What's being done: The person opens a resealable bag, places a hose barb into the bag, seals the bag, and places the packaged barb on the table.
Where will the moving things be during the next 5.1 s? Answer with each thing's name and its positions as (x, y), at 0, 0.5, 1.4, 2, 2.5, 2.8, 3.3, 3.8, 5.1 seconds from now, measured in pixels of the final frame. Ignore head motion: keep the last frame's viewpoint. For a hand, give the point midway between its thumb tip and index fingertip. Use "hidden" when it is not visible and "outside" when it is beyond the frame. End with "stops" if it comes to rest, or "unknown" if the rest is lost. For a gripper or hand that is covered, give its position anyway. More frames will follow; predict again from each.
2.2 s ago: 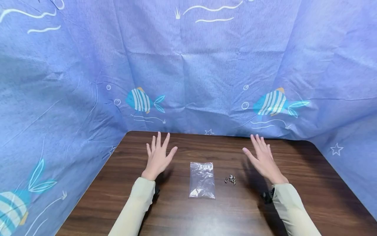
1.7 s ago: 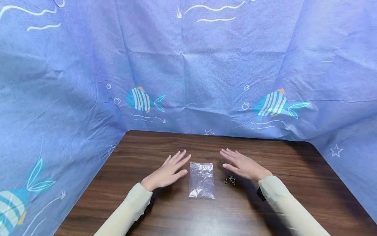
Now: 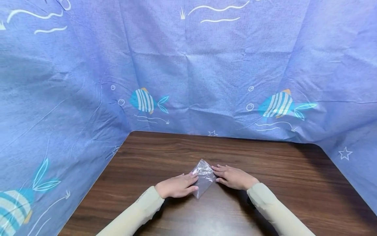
clear resealable plastic bag: (201, 178) (201, 176) (199, 172) stops
left hand: (198, 185) (197, 182) (193, 176) (197, 172) (206, 169) (209, 171) (208, 173) (209, 174) (210, 176)
right hand: (215, 177) (216, 180) (214, 186) (213, 182) (219, 169) (218, 170) (215, 171) (212, 172) (208, 173)

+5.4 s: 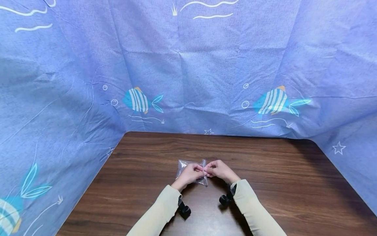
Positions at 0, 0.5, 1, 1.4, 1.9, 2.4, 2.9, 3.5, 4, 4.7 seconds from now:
left hand: (206, 175) (205, 174) (204, 174) (205, 174) (204, 174) (203, 173) (203, 173) (199, 173) (195, 173) (194, 176)
right hand: (205, 172) (205, 173) (204, 173) (205, 173) (206, 173) (206, 172) (207, 171) (209, 172) (212, 173) (214, 173)

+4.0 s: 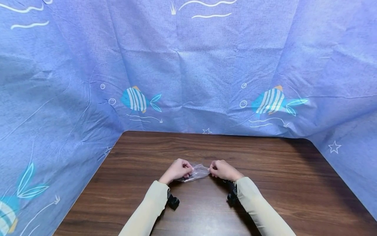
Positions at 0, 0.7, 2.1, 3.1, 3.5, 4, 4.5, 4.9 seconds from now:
left hand: (193, 172) (192, 175) (204, 168) stops
right hand: (210, 172) (212, 172) (211, 170) (228, 173) stops

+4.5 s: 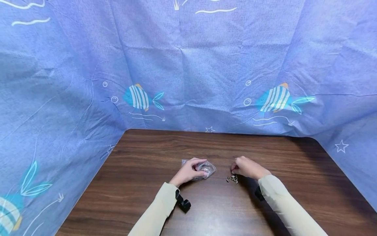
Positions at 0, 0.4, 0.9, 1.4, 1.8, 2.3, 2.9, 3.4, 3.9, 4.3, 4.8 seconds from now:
small metal hose barb: hidden hidden (231, 173) (228, 170) (223, 167) (215, 166) (211, 165) hidden hidden hidden hidden
right hand: (233, 173) (234, 174) (234, 173) (231, 170) (225, 167) (217, 166) (212, 167) (212, 167) (221, 169) (229, 173) (236, 176)

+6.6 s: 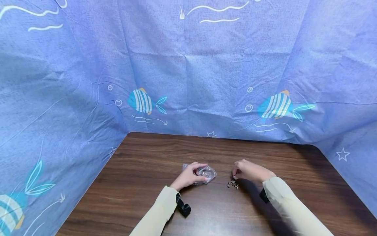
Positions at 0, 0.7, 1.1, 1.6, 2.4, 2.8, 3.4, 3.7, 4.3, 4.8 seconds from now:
small metal hose barb: (234, 178) (224, 171) (219, 170) (214, 169) hidden hidden hidden hidden hidden hidden
right hand: (236, 178) (226, 173) (221, 171) (216, 171) (213, 171) (219, 174) (231, 179) stops

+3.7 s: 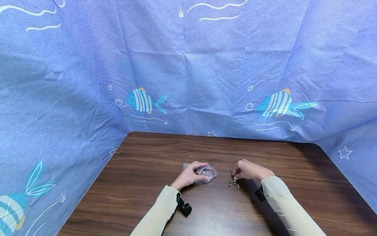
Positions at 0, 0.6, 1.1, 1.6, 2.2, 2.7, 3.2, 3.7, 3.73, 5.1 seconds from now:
small metal hose barb: hidden hidden hidden (232, 178) (229, 175) (223, 170) (217, 169) (215, 169) (215, 169) hidden
right hand: (234, 180) (235, 181) (233, 179) (234, 180) (231, 175) (225, 171) (219, 170) (215, 170) (215, 170) (221, 174)

